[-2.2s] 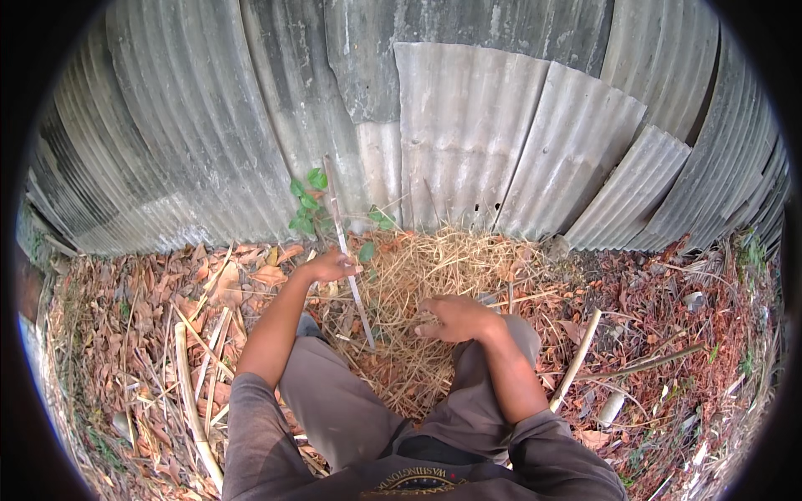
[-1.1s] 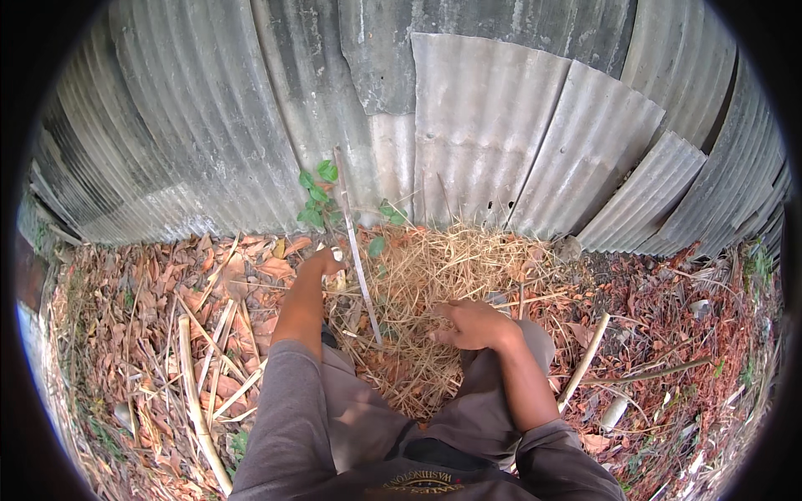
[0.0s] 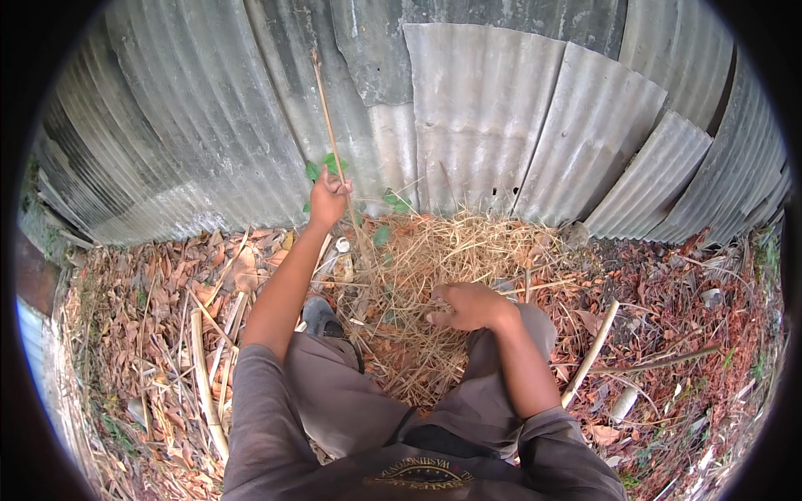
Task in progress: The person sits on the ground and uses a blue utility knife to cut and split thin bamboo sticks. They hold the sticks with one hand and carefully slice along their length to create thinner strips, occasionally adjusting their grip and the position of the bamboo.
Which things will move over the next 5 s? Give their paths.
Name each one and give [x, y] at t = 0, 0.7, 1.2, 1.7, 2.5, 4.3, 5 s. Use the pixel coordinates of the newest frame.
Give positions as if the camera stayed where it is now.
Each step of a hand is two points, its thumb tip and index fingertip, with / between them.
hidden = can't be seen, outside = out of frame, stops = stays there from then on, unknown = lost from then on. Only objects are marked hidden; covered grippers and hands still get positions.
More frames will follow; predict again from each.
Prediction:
thin flat bamboo strip: [342, 179] [354, 191] [349, 188] [390, 219] [390, 219] [344, 230] [346, 236]
machete with wooden handle: hidden hidden [557, 460] [557, 460] [557, 460] [577, 463] [500, 230]
left hand: [345, 186]/[323, 168] [358, 200]/[337, 178] [354, 202]/[338, 184] [362, 242]/[351, 243] [371, 207]/[354, 204] [309, 132]/[315, 134] [339, 131]/[342, 141]
right hand: [436, 316]/[439, 296] [483, 260]/[487, 244] [546, 452]/[551, 454] [523, 467]/[524, 470] [492, 486]/[498, 491] [545, 464]/[547, 467] [506, 281]/[506, 281]

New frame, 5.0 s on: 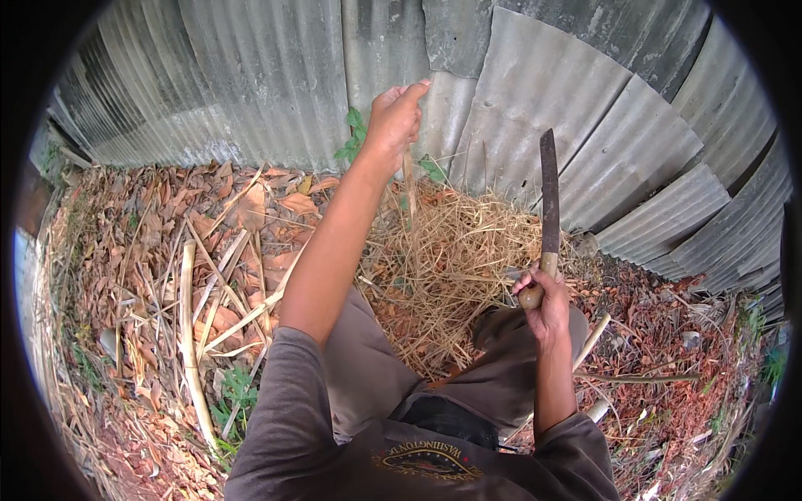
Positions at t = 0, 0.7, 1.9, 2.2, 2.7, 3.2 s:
thin flat bamboo strip: [409, 188] [419, 199] [413, 198] [395, 181] [387, 191] [370, 181]
blue utility knife: [510, 402] [510, 402] [598, 315] [407, 246] [425, 249] [478, 249]
left hand: [426, 82]/[422, 93] [358, 81]/[357, 89] [405, 93]/[397, 105] [390, 96]/[386, 109] [378, 97]/[379, 109] [246, 117]/[254, 131]
right hand: [541, 267]/[540, 267] [496, 470]/[500, 476] [588, 311]/[570, 302] [418, 254]/[411, 238] [431, 262]/[423, 241] [469, 260]/[466, 248]

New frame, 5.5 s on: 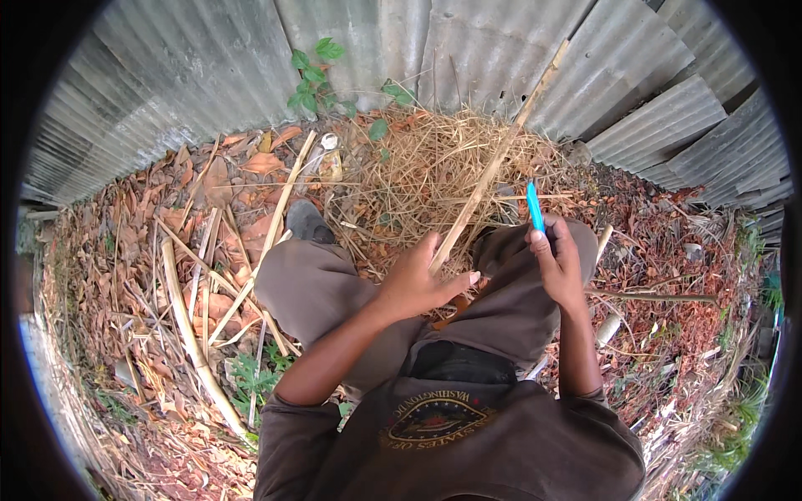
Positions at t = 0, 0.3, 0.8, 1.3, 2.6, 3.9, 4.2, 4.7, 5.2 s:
thin flat bamboo strip: [493, 169] [467, 156] [467, 159] [484, 195] [481, 183] [506, 160] [508, 181] [513, 182] [556, 235]
blue utility knife: [536, 213] [479, 243] [459, 235] [522, 171] [546, 198] [498, 238] [526, 188] [530, 191] [608, 166]
left hand: [474, 277]/[445, 257] [454, 265]/[424, 243] [450, 269]/[428, 248] [447, 305]/[432, 278] [441, 324]/[423, 307] [480, 290]/[471, 286] [479, 302]/[468, 297] [484, 310]/[475, 304] [485, 371]/[485, 352]
right hand: [535, 231]/[534, 222] [471, 251]/[494, 250] [449, 241]/[485, 231] [499, 182]/[528, 196] [540, 198]/[546, 214] [478, 258]/[520, 236] [501, 205]/[532, 204] [512, 197]/[545, 196] [610, 171]/[602, 196]

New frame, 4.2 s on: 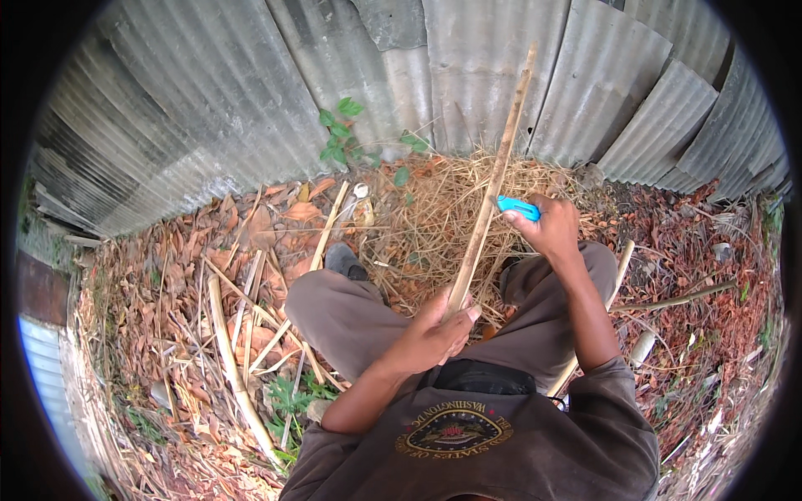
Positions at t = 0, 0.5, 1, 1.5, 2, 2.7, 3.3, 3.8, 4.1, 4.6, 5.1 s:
thin flat bamboo strip: [490, 200] [497, 202] [543, 241] [498, 204] [492, 199] [534, 246] [532, 240] [482, 178] [487, 187] [481, 183] [482, 194]
blue utility knife: [519, 208] [525, 210] [604, 176] [512, 300] [507, 260] [604, 151] [594, 158] [490, 260] [501, 229] [481, 265] [503, 213]
left hand: [477, 306]/[468, 303] [484, 315]/[478, 312] [490, 372]/[492, 357] [476, 329]/[469, 326] [471, 330]/[464, 325] [463, 396]/[470, 368] [464, 361]/[467, 351] [463, 273]/[445, 274] [463, 284]/[448, 286] [453, 301]/[438, 300] [445, 317]/[432, 311]
right hand: [496, 225]/[529, 222] [508, 218]/[542, 214] [603, 179]/[605, 207] [495, 312]/[526, 294] [490, 277]/[526, 264] [590, 148]/[605, 170] [596, 162]/[605, 187] [479, 270]/[504, 260] [484, 246]/[514, 241] [476, 271]/[513, 255] [487, 235]/[524, 230]

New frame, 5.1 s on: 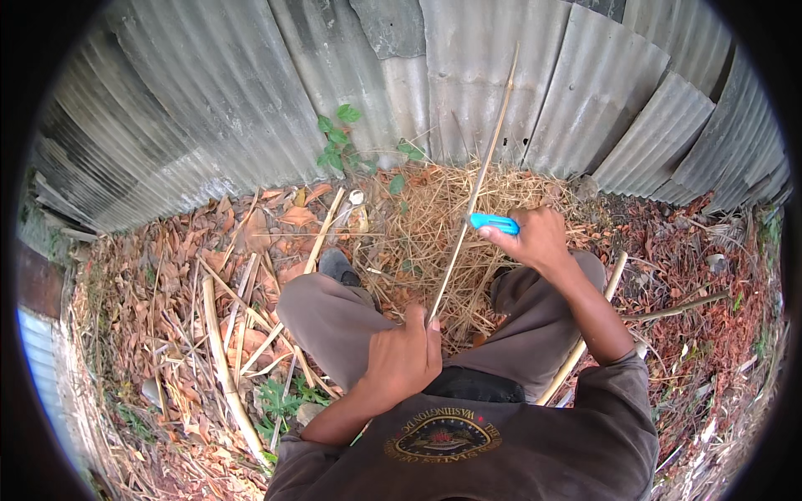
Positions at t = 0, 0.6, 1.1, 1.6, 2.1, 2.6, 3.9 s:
blue utility knife: [494, 223] [514, 198] [480, 269] [478, 260] [461, 280] [479, 248] [452, 285]
left hand: [433, 324]/[421, 319] [433, 339]/[422, 331] [427, 339]/[416, 331] [420, 328]/[407, 319] [416, 328]/[404, 321] [418, 341]/[407, 331] [406, 321]/[390, 316]
right hand: [477, 245]/[514, 240] [487, 227]/[521, 228] [474, 273]/[512, 256] [464, 278]/[505, 261] [458, 281]/[500, 262] [466, 271]/[505, 253] [442, 306]/[486, 282]

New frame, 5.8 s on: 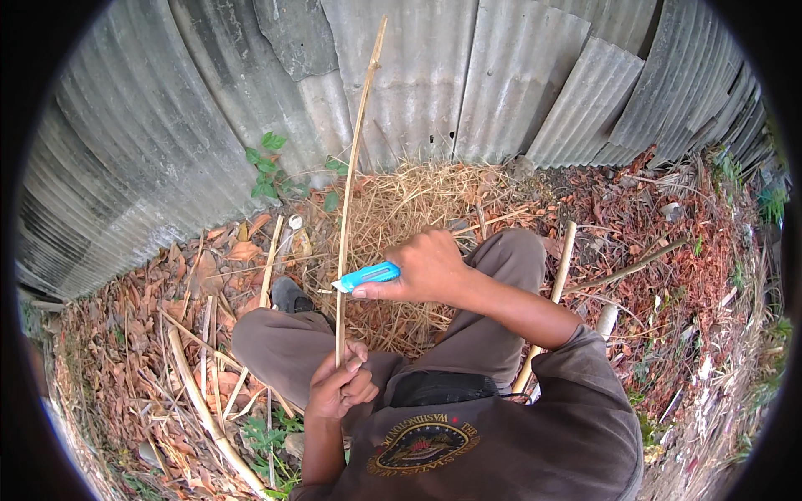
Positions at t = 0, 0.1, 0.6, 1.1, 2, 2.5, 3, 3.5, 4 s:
thin flat bamboo strip: [347, 207] [343, 202] [338, 215] [350, 214] [394, 241] [402, 236] [386, 237] stops
blue utility knife: [370, 276] [365, 276] [367, 273] [377, 282] [475, 135] [425, 242] [408, 307] [430, 202] [430, 185]
left hand: [352, 359]/[363, 357] [348, 360]/[358, 358] [353, 359]/[362, 357] [365, 362]/[370, 357] [382, 391]/[389, 383] [395, 372]/[402, 366] [390, 376]/[397, 365] [388, 390]/[396, 378] [391, 379]/[402, 370]
right hand: [364, 300]/[409, 274] [359, 302]/[405, 276] [361, 299]/[404, 268] [369, 295]/[414, 259] [458, 139]/[489, 162] [404, 271]/[444, 258] [402, 309]/[440, 285] [409, 230]/[445, 221] [407, 210]/[454, 204]

